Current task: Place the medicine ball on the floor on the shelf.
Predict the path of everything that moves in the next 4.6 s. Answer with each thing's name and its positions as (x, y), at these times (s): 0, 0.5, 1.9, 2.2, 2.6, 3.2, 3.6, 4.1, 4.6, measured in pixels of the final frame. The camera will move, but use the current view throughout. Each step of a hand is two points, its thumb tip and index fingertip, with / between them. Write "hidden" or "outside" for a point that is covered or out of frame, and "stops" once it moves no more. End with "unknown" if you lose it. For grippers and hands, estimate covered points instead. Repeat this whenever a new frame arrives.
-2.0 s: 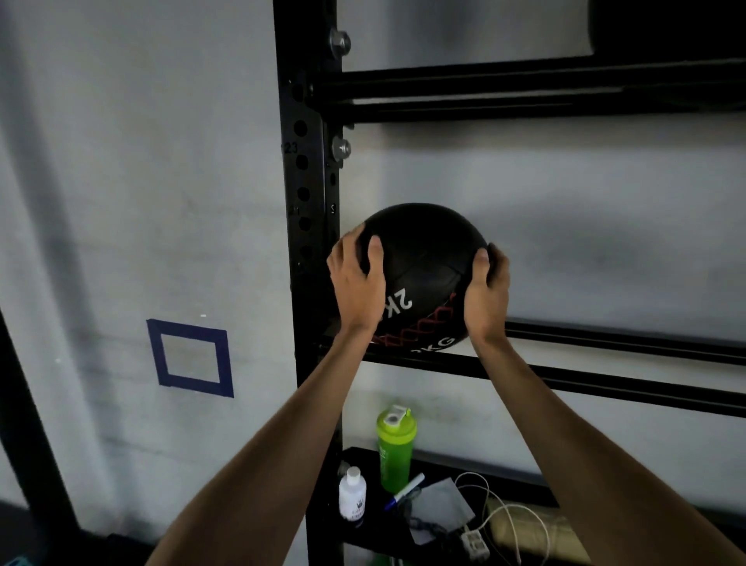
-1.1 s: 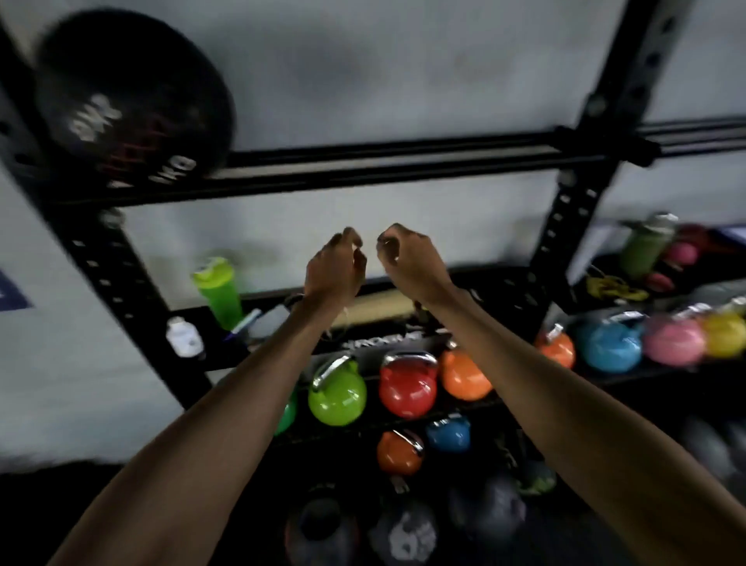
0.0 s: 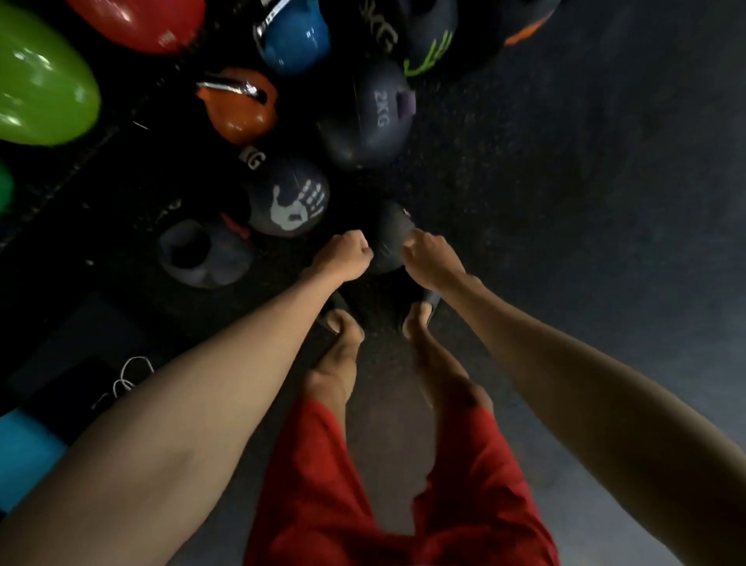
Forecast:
plain black ribbed slam ball: (380, 236) (375, 235) (346, 252) (238, 199) hidden hidden hidden hidden hidden
left hand: (367, 251)/(366, 251) (342, 241)/(340, 248) (261, 230)/(295, 220) outside/(68, 113) unknown
right hand: (407, 246)/(405, 252) (409, 223)/(411, 231) (397, 181)/(379, 200) outside/(304, 20) unknown

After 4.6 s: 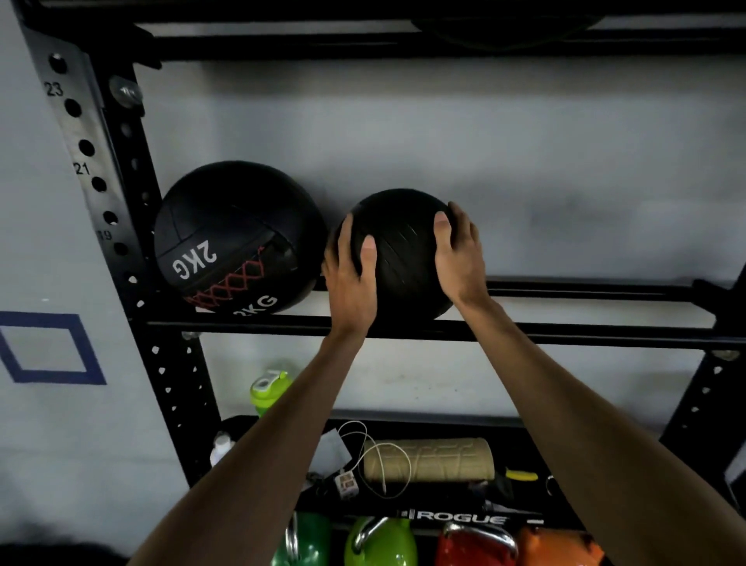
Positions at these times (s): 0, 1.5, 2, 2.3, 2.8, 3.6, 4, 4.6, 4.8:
left hand: (369, 239)/(350, 217) outside outside outside outside outside outside outside outside
right hand: (441, 214)/(450, 202) outside outside outside outside outside outside outside outside

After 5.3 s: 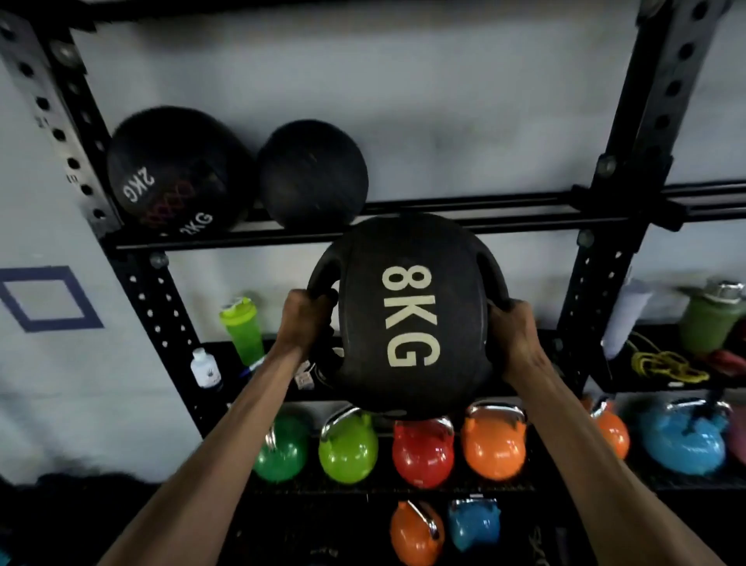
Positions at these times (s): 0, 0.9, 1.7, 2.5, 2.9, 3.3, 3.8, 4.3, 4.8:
8KG handled medicine ball with gray handprint: (407, 315) (456, 153) (446, 147) (450, 156) stops
left hand: (330, 300)/(333, 309) (386, 148)/(390, 156) (382, 151)/(388, 154) (373, 281)/(379, 280) (304, 438)/(307, 443) (269, 541)/(269, 550) outside outside outside
right hand: (480, 304)/(473, 320) (519, 134)/(514, 142) (504, 131)/(483, 139) (461, 279)/(458, 279) (364, 424)/(365, 430) (324, 530)/(327, 540) outside outside outside

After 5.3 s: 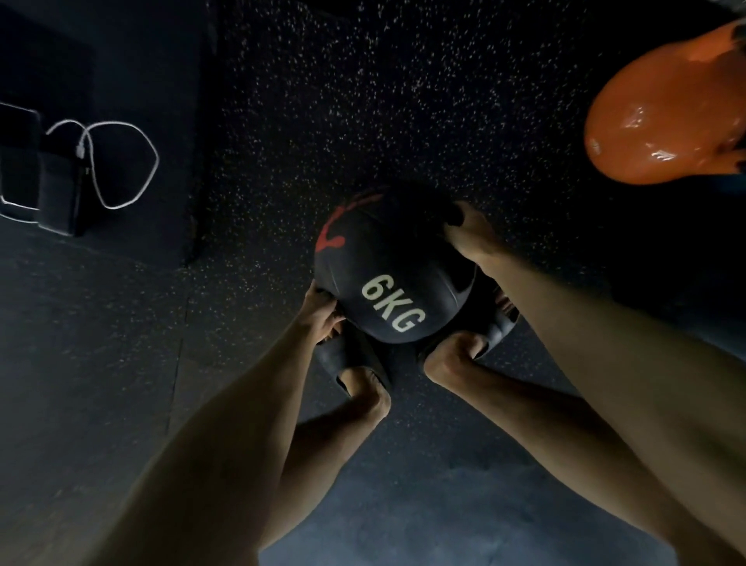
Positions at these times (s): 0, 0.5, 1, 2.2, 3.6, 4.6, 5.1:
6KG handled medicine ball with red handprint: (395, 261) (407, 271) hidden hidden hidden hidden hidden
left hand: (336, 296)/(343, 283) (314, 264)/(319, 265) unknown
right hand: (435, 219)/(446, 212) (510, 245)/(514, 236) unknown

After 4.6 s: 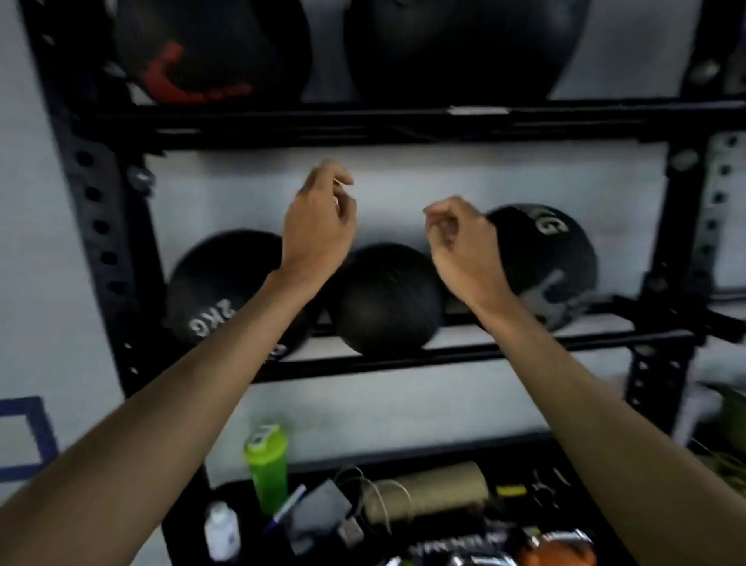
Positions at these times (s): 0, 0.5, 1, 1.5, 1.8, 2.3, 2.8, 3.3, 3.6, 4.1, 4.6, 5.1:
left hand: (355, 205)/(361, 193) (681, 549)/(677, 550) outside outside outside outside outside outside outside (743, 510)/(693, 495) outside outside
right hand: (445, 238)/(436, 229) outside outside outside outside outside outside outside outside outside outside outside

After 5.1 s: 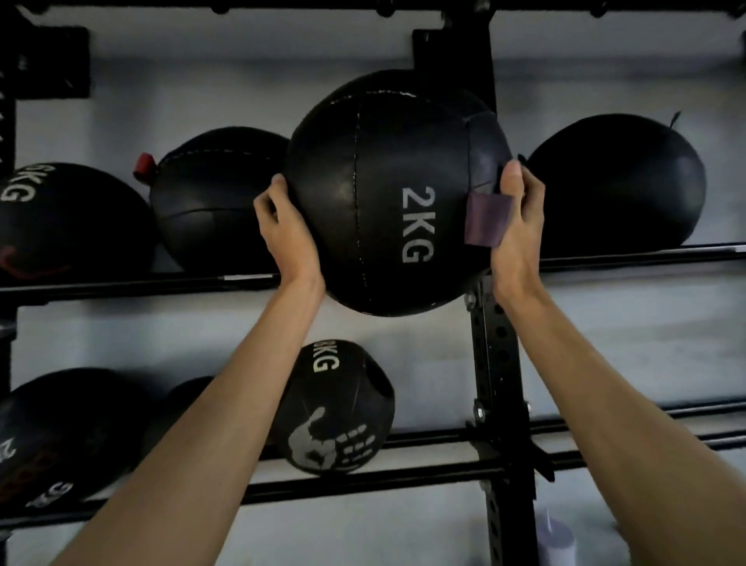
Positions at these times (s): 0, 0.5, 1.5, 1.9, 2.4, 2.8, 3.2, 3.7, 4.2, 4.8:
black 2KG medicine ball with purple tab: (399, 193) (415, 181) (409, 195) (406, 198) (423, 244) hidden hidden hidden hidden hidden
left hand: (284, 182)/(296, 180) (341, 169)/(324, 159) (396, 201)/(393, 172) (396, 210)/(394, 180) (485, 479)/(486, 482) outside outside outside outside outside
right hand: (513, 172)/(506, 170) (513, 153)/(499, 159) (420, 191)/(452, 161) (432, 236)/(439, 203) (530, 502)/(531, 501) outside outside outside outside outside

